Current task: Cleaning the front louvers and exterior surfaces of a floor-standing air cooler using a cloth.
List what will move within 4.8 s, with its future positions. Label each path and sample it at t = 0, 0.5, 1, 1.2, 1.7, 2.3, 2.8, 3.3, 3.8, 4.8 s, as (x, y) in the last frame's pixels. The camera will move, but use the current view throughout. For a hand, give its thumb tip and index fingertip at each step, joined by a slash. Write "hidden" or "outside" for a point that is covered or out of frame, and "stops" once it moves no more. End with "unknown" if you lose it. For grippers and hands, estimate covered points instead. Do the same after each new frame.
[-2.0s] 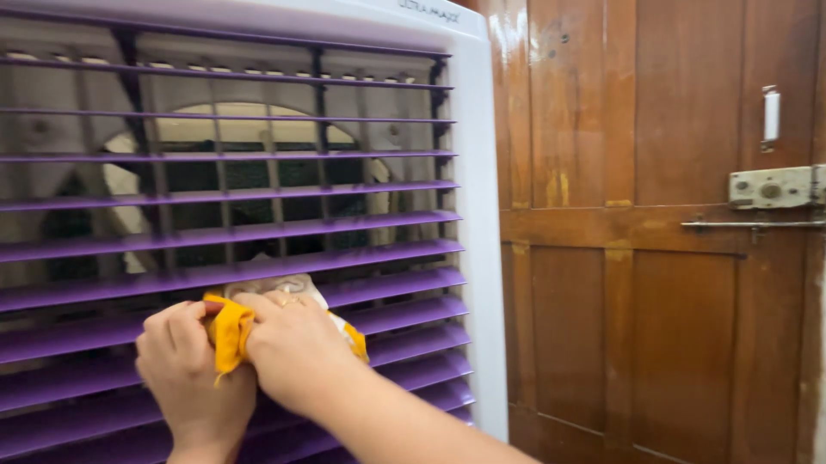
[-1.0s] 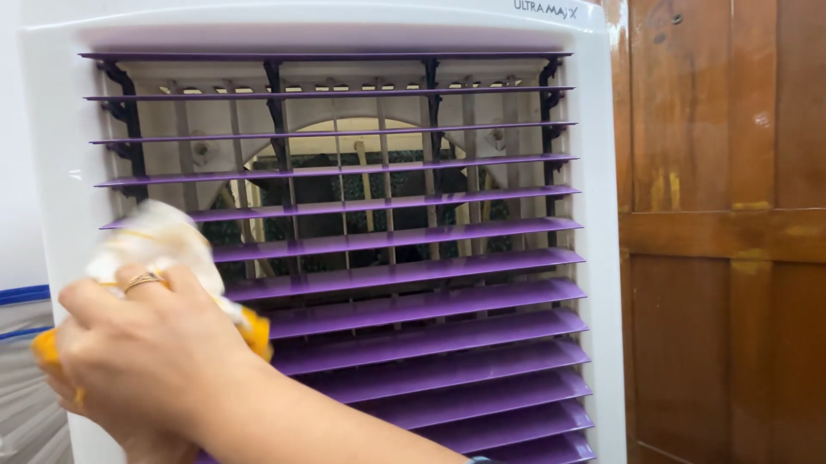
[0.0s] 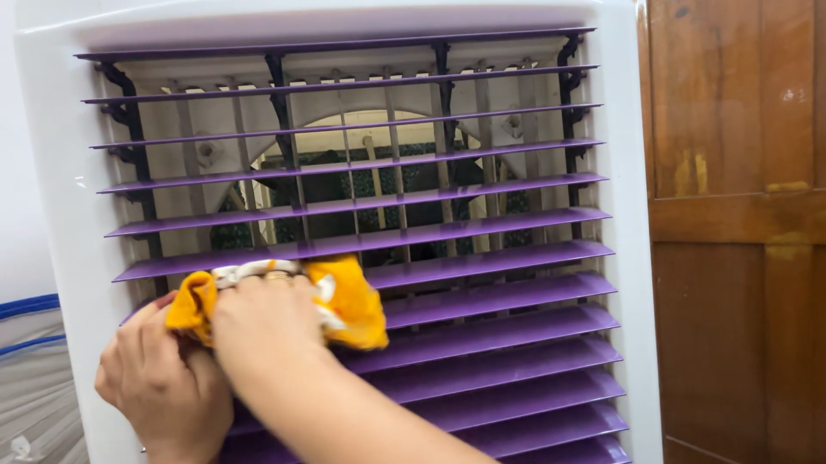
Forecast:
yellow and white cloth: (281, 296) (279, 305) (323, 297) (432, 288) (503, 259) (581, 263) (550, 223) (533, 232) (545, 233) (410, 241)
left hand: (192, 338)/(183, 308) (173, 348)/(169, 316) (218, 320)/(210, 306) (330, 306)/(315, 279) (448, 269)/(434, 258) (506, 274)/(508, 251) (518, 259)/(520, 242) (489, 263)/(493, 243) (479, 264)/(484, 248) (383, 274)/(365, 260)
right hand: (228, 322)/(232, 314) (243, 330)/(244, 317) (299, 319)/(287, 312) (428, 293)/(391, 274) (503, 276)/(478, 257) (583, 255)/(585, 245) (557, 233)/(543, 215) (531, 242)/(518, 233) (539, 242)/(528, 233) (406, 277)/(402, 268)

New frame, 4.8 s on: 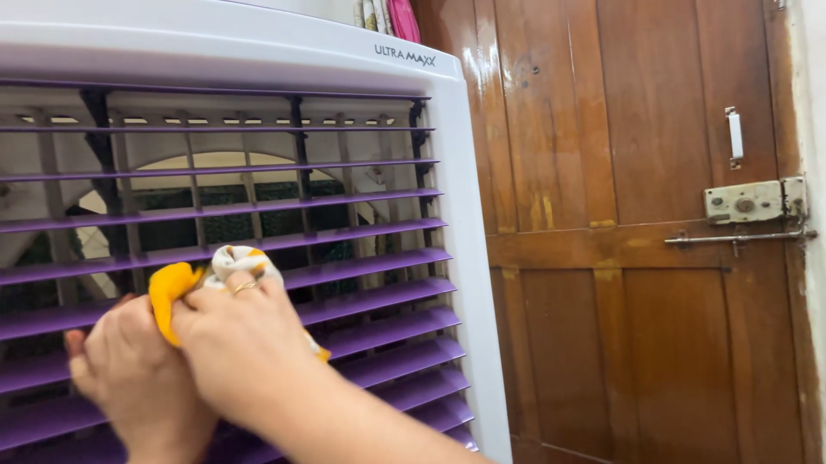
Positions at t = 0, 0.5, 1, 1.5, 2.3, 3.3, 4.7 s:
yellow and white cloth: (226, 286) (202, 292) (164, 296) (57, 332) outside outside (330, 168)
left hand: (201, 327)/(174, 313) (134, 335)/(113, 309) outside outside outside outside (299, 224)/(287, 191)
right hand: (216, 331)/(215, 320) (199, 319)/(206, 310) (120, 319)/(134, 319) outside outside outside (384, 170)/(368, 133)

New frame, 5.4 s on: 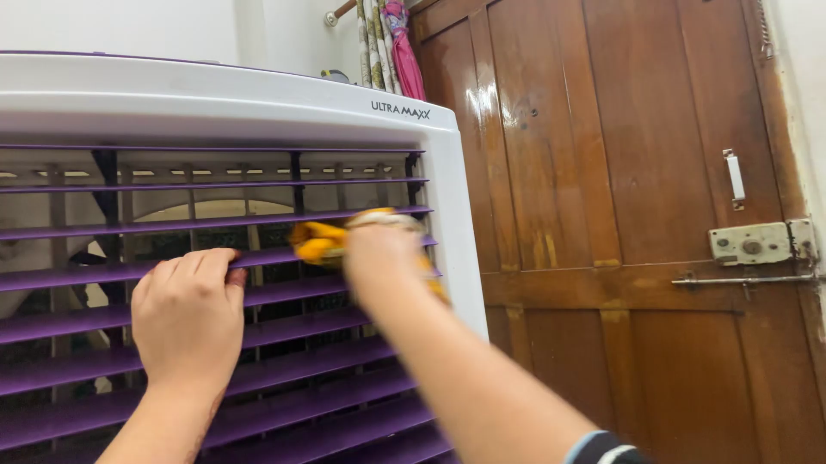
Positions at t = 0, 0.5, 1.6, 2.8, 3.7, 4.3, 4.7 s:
yellow and white cloth: (364, 242) (394, 229) (316, 258) (100, 273) outside outside outside
left hand: (240, 270)/(230, 258) (234, 264)/(229, 257) (218, 266)/(217, 263) outside outside outside outside
right hand: (362, 260)/(363, 253) (408, 258)/(399, 236) (267, 282)/(277, 266) outside/(11, 286) outside outside outside

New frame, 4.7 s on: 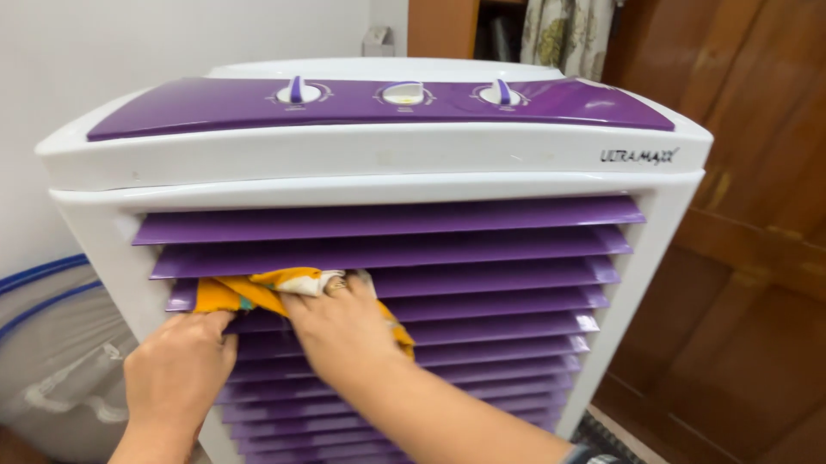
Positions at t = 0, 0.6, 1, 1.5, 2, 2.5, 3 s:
yellow and white cloth: (294, 296) (455, 295) (473, 296) (538, 306) (603, 257) (596, 253) (530, 271)
left hand: (230, 333)/(229, 320) (397, 348)/(398, 320) (451, 346)/(445, 334) (517, 343)/(511, 315) (562, 298)/(560, 259) (514, 304)/(520, 259) (420, 312)/(425, 263)
right hand: (304, 319)/(285, 284) (474, 318)/(449, 288) (508, 318)/(479, 296) (569, 324)/(552, 309) (617, 292)/(596, 270) (614, 282)/(579, 250) (507, 294)/(490, 263)

